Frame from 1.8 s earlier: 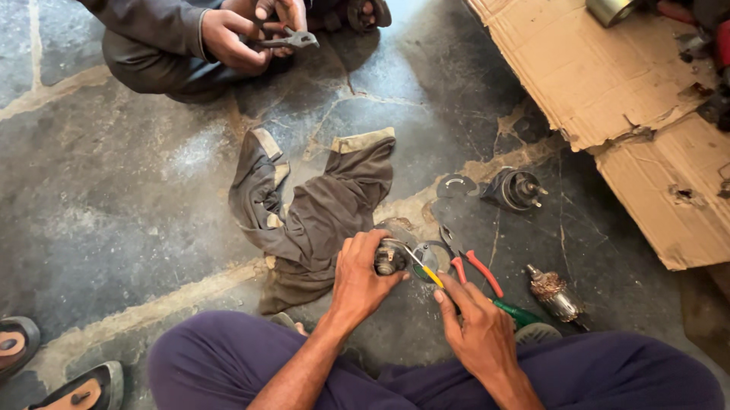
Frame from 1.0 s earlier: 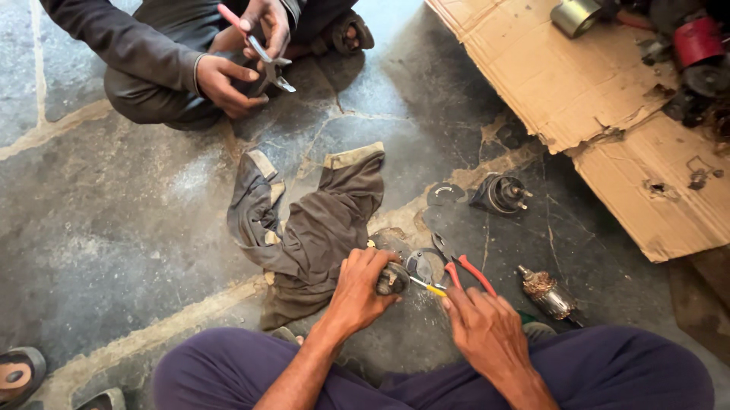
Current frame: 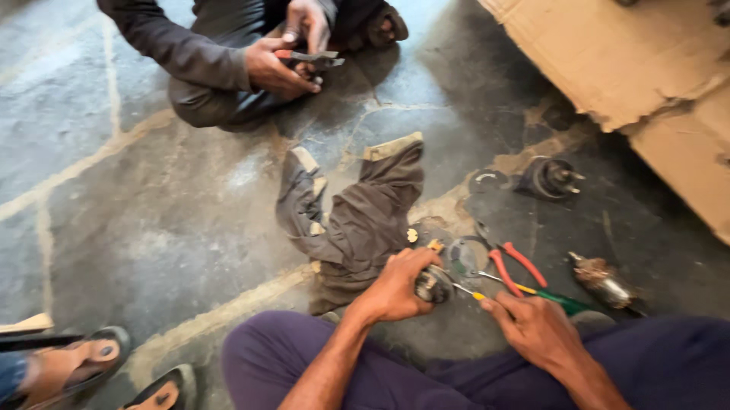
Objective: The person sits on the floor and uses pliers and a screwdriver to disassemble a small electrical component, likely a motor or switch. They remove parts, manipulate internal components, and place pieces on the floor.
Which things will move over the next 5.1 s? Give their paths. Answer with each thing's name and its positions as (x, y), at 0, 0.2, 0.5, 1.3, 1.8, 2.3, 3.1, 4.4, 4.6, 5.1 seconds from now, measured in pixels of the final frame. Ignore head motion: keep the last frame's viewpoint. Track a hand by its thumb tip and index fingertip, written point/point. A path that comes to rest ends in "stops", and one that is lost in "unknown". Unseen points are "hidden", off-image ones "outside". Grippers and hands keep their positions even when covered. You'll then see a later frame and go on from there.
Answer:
round metal electrical component with bracket: (432, 285) (440, 271) (441, 265) (457, 285) (429, 272) (391, 256) (393, 252) (419, 267) (422, 261) (449, 286)
green-handled screwdriver with yellow shaft: (486, 301) (489, 286) (490, 281) (500, 275) (481, 276) (450, 284) (456, 283) (485, 298) (482, 297) (493, 305)
left hand: (429, 307)/(437, 269) (446, 292)/(442, 250) (457, 290)/(432, 245) (466, 315)/(462, 259) (417, 238)/(428, 246) (372, 230)/(385, 235) (376, 227)/(385, 231) (403, 243)/(410, 251) (412, 237)/(415, 249) (448, 257)/(448, 263)
right hand: (484, 305)/(502, 316) (490, 288)/(504, 300) (486, 282)/(500, 297) (482, 278)/(476, 276) (466, 282)/(465, 264) (458, 310)/(447, 281) (460, 309)/(450, 282) (478, 302)/(480, 295) (478, 306)/(482, 298) (480, 307)/(495, 300)

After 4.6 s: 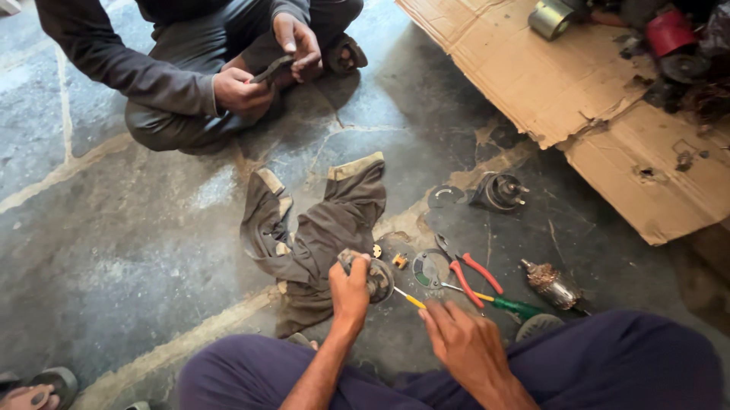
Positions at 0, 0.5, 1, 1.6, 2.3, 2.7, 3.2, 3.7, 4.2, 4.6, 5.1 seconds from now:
round metal electrical component with bracket: (374, 279) (401, 302) (373, 274) (384, 275) (384, 292) (397, 282) (382, 267) (380, 264) (383, 273) (387, 278) (388, 282)
green-handled screwdriver with yellow shaft: (424, 307) (435, 314) (430, 295) (421, 287) (416, 305) (450, 304) (378, 335) stops
red-handled pliers: (460, 262) (460, 262) (460, 262) (460, 262) (460, 262) (460, 262) (417, 266) (461, 311) (387, 335) (384, 343) (363, 318)
left hand: (364, 256)/(367, 268) (399, 273)/(400, 279) (356, 252)/(362, 258) (378, 258)/(384, 261) (386, 282)/(387, 286) (386, 258)/(385, 263) (367, 231)/(373, 244) (372, 229)/(375, 232) (375, 240)/(379, 239) (382, 245)/(387, 246) (387, 250)/(393, 249)
right hand: (425, 318)/(429, 310) (428, 319)/(441, 311) (431, 309)/(432, 289) (424, 312)/(421, 286) (421, 321)/(417, 299) (446, 305)/(450, 290) (460, 278)/(476, 237) (513, 284)/(526, 264) (460, 290)/(475, 274) (459, 288)/(476, 277) (466, 296)/(463, 276)

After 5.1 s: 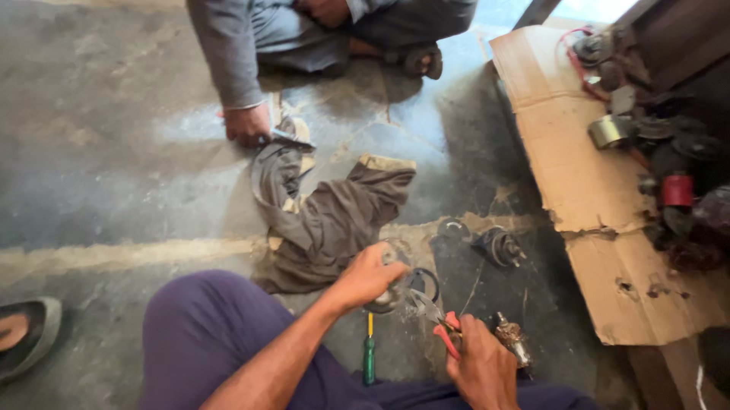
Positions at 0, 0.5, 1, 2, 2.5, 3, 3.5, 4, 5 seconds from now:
round metal electrical component with bracket: (386, 292) (378, 294) (383, 297) (412, 299) (425, 307) (428, 301) (421, 268) (423, 251) (423, 250)
red-handled pliers: (443, 323) (473, 321) (483, 345) (463, 307) (485, 309) (493, 311) (485, 317) (455, 321) (478, 326)
left hand: (402, 265)/(402, 266) (393, 263)/(393, 263) (396, 268)/(389, 258) (411, 271)/(403, 277) (422, 327)/(405, 292) (418, 316)/(407, 290) (413, 279)/(401, 279) (408, 261)/(400, 272) (404, 260)/(393, 271)
right hand: (449, 338)/(460, 321) (472, 336)/(486, 316) (466, 341)/(488, 333) (435, 322)/(437, 305) (457, 321)/(459, 306) (448, 324)/(459, 308) (446, 325)/(463, 311) (442, 340)/(455, 325) (448, 335)/(465, 329)

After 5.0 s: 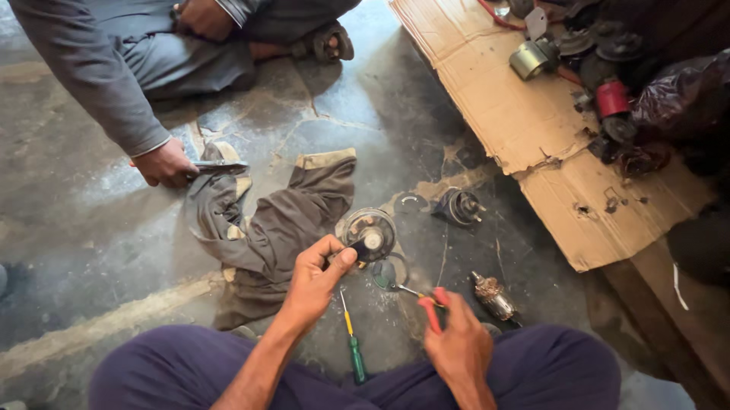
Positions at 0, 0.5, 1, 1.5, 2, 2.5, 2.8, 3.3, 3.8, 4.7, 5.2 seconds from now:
round metal electrical component with bracket: (370, 235) (363, 233) (361, 231) (360, 230) (360, 252) (368, 262) (370, 261) (394, 276) (402, 274) (348, 265) (357, 271)
red-handled pliers: (431, 298) (436, 298) (449, 299) (452, 302) (460, 304) (416, 300) (404, 299) (466, 296) (473, 304) (426, 303) (424, 285)
left hand: (353, 252)/(348, 266) (347, 249)/(344, 262) (341, 246)/(339, 261) (333, 244)/(334, 258) (327, 256)/(344, 261) (332, 262)/(353, 251) (332, 263)/(349, 258) (366, 280)/(362, 287) (383, 289)/(371, 279) (350, 258)/(346, 240) (376, 281)/(364, 254)
right hand: (428, 305)/(441, 293) (432, 305)/(446, 292) (443, 302)/(461, 290) (439, 301)/(459, 286) (431, 303)/(446, 289) (404, 316)/(415, 295) (390, 327)/(393, 311) (411, 306)/(428, 291) (416, 304)/(436, 293) (437, 318)/(430, 271) (440, 310)/(445, 255)

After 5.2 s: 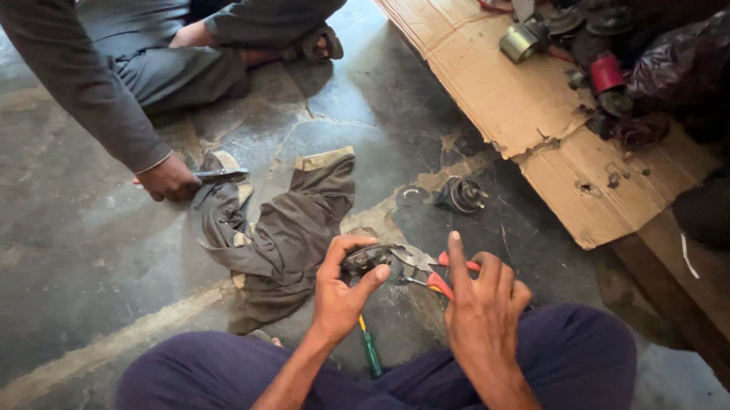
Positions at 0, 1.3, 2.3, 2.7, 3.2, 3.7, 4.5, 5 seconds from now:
round metal electrical component with bracket: (367, 261) (375, 277) (385, 277) (389, 283) (385, 286) (373, 272) (374, 269) (381, 277)
red-handled pliers: (436, 269) (451, 292) (435, 289) (434, 292) (431, 299) (436, 297) (431, 284) (426, 291)
left hand: (387, 270)/(373, 244) (371, 257)/(380, 256) (401, 294)/(389, 257) (399, 300)/(398, 267) (393, 304)/(397, 273) (381, 294)/(383, 267) (393, 289)/(382, 259) (388, 300)/(388, 263)
right hand: (455, 292)/(455, 238) (447, 295)/(444, 283) (443, 303)/(447, 263) (442, 306)/(445, 266) (428, 307)/(442, 297) (434, 305)/(434, 292) (444, 300)/(438, 286) (436, 308)/(438, 288)

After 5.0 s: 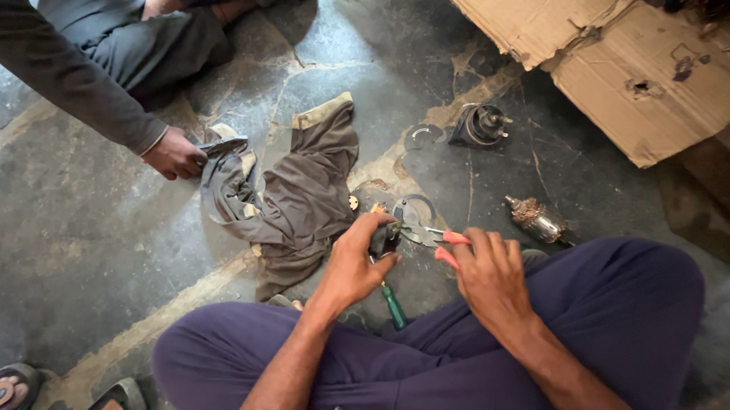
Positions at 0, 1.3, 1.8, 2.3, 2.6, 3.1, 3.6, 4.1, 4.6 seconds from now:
round metal electrical component with bracket: (383, 236) (365, 230) (372, 225) (377, 236) (375, 241) (367, 234) (377, 234) (374, 242) (374, 247)
red-handled pliers: (440, 244) (452, 245) (439, 252) (442, 255) (443, 261) (445, 257) (437, 262) (436, 273) (442, 275)
left hand: (394, 258)/(390, 220) (369, 237)/(365, 207) (388, 244)/(373, 207) (400, 257)/(386, 221) (394, 262)/(385, 226) (363, 230)/(366, 208) (382, 238)/(375, 210) (375, 246)/(374, 219) (372, 240)/(378, 221)
right hand: (453, 262)/(454, 240) (457, 258)/(451, 229) (446, 269)/(444, 230) (448, 270)/(451, 235) (441, 270)/(451, 257) (441, 265)/(440, 242) (439, 272)/(434, 235) (434, 281)/(434, 256) (435, 286)/(431, 258)

